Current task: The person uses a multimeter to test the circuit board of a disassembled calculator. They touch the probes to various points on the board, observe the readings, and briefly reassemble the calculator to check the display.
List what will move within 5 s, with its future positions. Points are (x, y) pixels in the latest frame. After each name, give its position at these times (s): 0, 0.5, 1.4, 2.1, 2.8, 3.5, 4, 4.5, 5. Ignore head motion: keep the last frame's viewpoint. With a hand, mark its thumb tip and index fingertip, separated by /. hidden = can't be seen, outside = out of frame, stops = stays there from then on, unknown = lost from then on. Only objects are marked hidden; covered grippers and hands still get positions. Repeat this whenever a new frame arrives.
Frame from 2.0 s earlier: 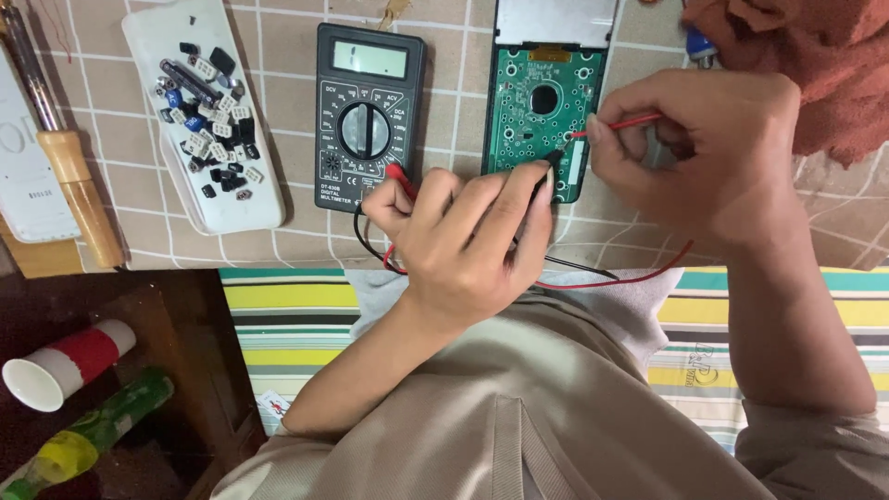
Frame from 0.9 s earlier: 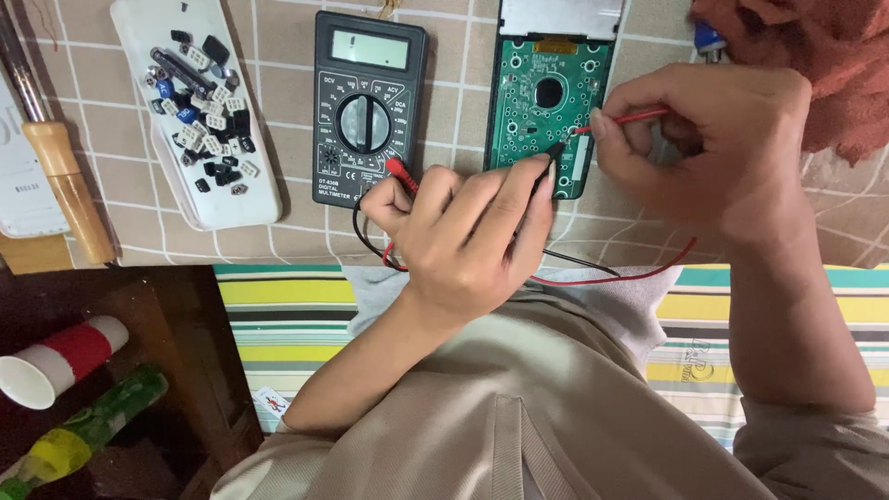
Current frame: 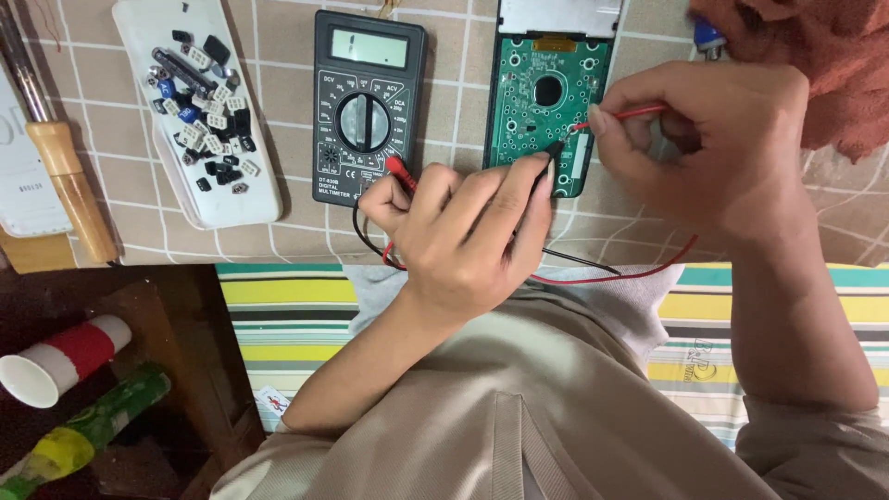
green circuit board with LCD: (547, 99) (547, 99) (547, 99) (548, 104) (540, 254) (488, 334) (444, 204) (462, 202) (515, 159)
black calculator front case: (553, 57) (553, 57) (553, 57) (547, 77) (530, 225) (465, 303) (403, 181) (425, 164) (447, 147)
red multimeter probe: (632, 112) (617, 126) (611, 177) (600, 18) (632, 231) (776, 219) (584, 209) (626, 254) (659, 160)
black multimeter probe: (540, 174) (386, 265) (475, 231) (436, 252) hidden hidden hidden hidden hidden
left hand: (540, 168)/(538, 162) (402, 244)/(392, 232) (475, 234)/(468, 224) (447, 247)/(423, 221) (461, 184)/(620, 157) (369, 334)/(557, 227) (399, 215)/(442, 94) (423, 209)/(434, 96) (435, 158)/(466, 60)
right hand: (597, 105)/(610, 116) (572, 139)/(597, 109) (526, 204)/(637, 156) (551, 228)/(614, 19) (561, 434)/(674, 210) outside/(703, 325) (483, 344)/(584, 271) (547, 263)/(603, 227) (541, 232)/(650, 203)

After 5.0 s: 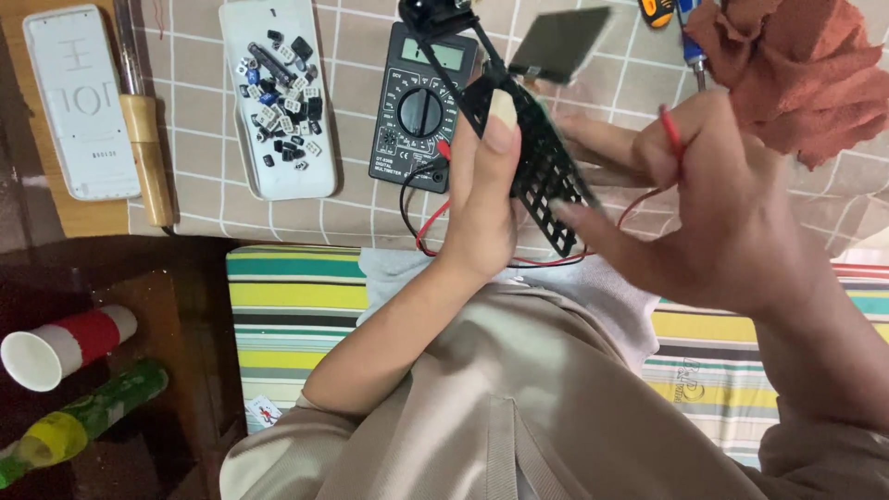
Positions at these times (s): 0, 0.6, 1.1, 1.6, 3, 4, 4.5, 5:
green circuit board with LCD: (556, 132) (638, 142) (610, 185) (541, 231) (547, 265) (576, 280) (623, 260) (626, 232)
black calculator front case: (497, 125) (439, 160) (511, 242) (444, 196) (455, 203) (423, 220) (467, 241) (511, 222)
red multimeter probe: (671, 132) (846, 54) (843, 68) (736, 163) (706, 100) (786, 61) (829, 41) (871, 138)
black multimeter probe: hidden hidden hidden hidden (516, 162) (473, 165) (477, 177) (481, 188)
left hand: (500, 119)/(515, 60) (385, 177)/(470, 142) (466, 231)/(535, 214) (412, 243)/(533, 195) (422, 286)/(533, 200) (345, 329)/(496, 214) (430, 296)/(447, 228) (553, 368)/(509, 172)
right hand: (572, 197)/(664, 166) (679, 156)/(794, 125) (625, 233)/(773, 160) (585, 317)/(703, 246) (564, 209)/(673, 186) (635, 191)/(709, 173) (712, 158)/(745, 146) (716, 198)/(662, 145)

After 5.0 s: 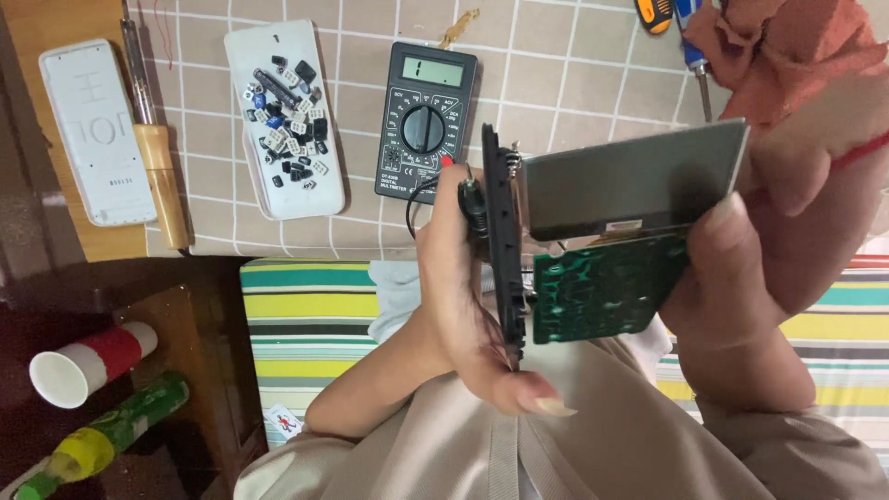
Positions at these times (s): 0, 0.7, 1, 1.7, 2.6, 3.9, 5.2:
green circuit board with LCD: (618, 247) (591, 177) (582, 166) (571, 174) (567, 186) (550, 205) (568, 238)
black calculator front case: (503, 243) (545, 191) (554, 187) (576, 167) (571, 168) (550, 192) (571, 203)
red multimeter probe: (854, 153) (765, 120) (768, 108) (733, 75) (746, 39) (720, 79) (702, 70)
black multimeter probe: (472, 211) (468, 201) (472, 204) (475, 176) (451, 196) (434, 157) hidden
left hand: (546, 388)/(500, 192) (543, 208)/(495, 157) (545, 208)/(499, 138) (527, 156)/(507, 126) (498, 182)/(505, 137) (471, 147)/(494, 168) (548, 211)/(594, 188)
right hand: (704, 213)/(651, 160) (641, 147)/(699, 183) (659, 138)/(703, 173) (619, 119)/(676, 133) (647, 81)/(694, 105) (608, 133)/(661, 147) (592, 126)/(688, 78)

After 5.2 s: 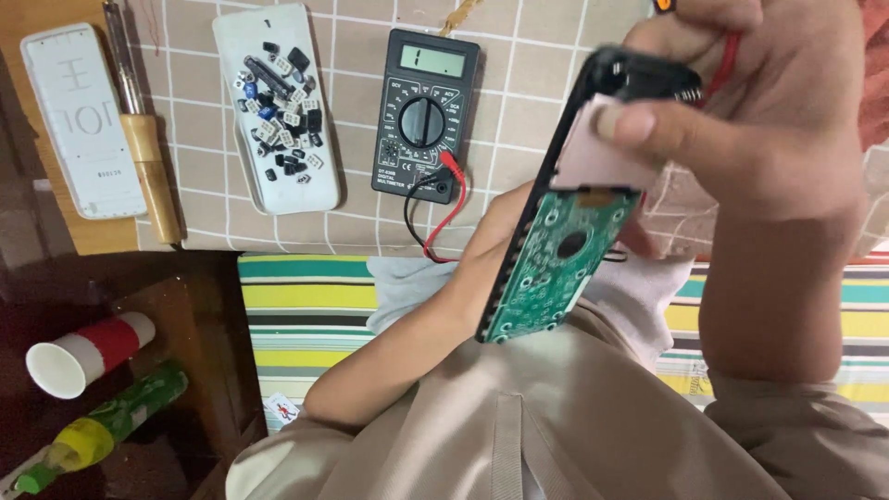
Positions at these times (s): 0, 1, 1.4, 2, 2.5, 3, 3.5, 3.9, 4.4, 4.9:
green circuit board with LCD: (572, 233) (553, 160) (546, 132) stops
black calculator front case: (576, 197) (557, 136) (550, 112) stops
red multimeter probe: (726, 58) hidden hidden (703, 219) (666, 198) (568, 157) (561, 160) stops
black multimeter probe: hidden (447, 309) (421, 298) (519, 314) (465, 248) (492, 179) (495, 177) (497, 173) (491, 174) (489, 173)
left hand: (554, 208)/(602, 183) (462, 302)/(488, 268) (447, 301)/(472, 303) (540, 320)/(548, 299) (481, 242)/(480, 229) (487, 181)/(486, 172) stops

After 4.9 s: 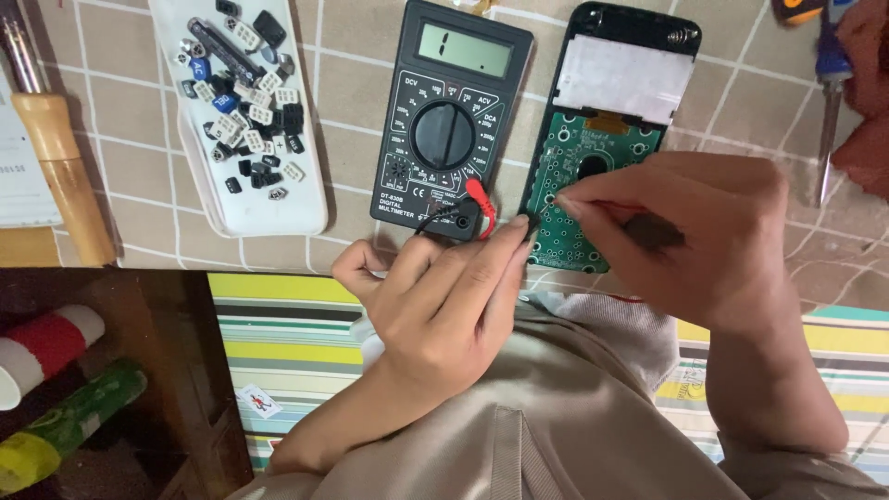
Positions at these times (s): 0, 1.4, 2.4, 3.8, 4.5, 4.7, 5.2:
red multimeter probe: (614, 207) (627, 209) (626, 212) (625, 212) (620, 221) (624, 213) (702, 118)
black multimeter probe: (528, 229) (520, 261) (516, 273) (520, 274) (521, 284) (514, 284) (504, 234)
left hand: (519, 235)/(524, 222) (531, 249)/(525, 241) (527, 253)/(523, 250) (529, 254)/(527, 250) (539, 269)/(536, 255) (535, 265)/(531, 251) (539, 198)/(535, 178)
right hand: (577, 184)/(571, 197) (566, 197)/(568, 200) (565, 202)/(572, 204) (570, 203)/(570, 208) (569, 214)/(556, 206) (574, 208)/(559, 197) (671, 120)/(678, 87)

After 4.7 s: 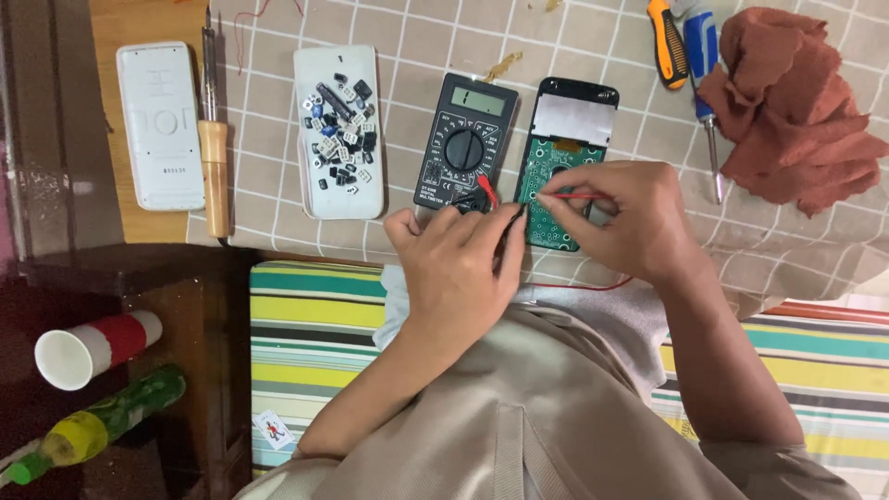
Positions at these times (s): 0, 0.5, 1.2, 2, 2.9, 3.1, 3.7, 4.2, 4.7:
red multimeter probe: (581, 196) (614, 129) (580, 151) (585, 148) (585, 152) (590, 152) (681, 140) (515, 306) hidden
black multimeter probe: (508, 233) (501, 192) (523, 187) (525, 186) (525, 189) (526, 193) (522, 227) (305, 281) (91, 324)
left hand: (521, 218)/(519, 212) (520, 169)/(517, 156) (523, 179)/(532, 165) (524, 179)/(533, 163) (524, 184)/(533, 165) (524, 186)/(532, 170) (548, 225)/(545, 191) (310, 283)/(308, 251) (82, 330)/(76, 318)
right hand: (549, 195)/(538, 186) (599, 132)/(597, 111) (572, 147)/(569, 147) (576, 145)/(571, 145) (576, 147)/(569, 148) (573, 147)/(570, 149) (676, 133)/(680, 108) (504, 317)/(495, 278) (272, 345)/(270, 326)

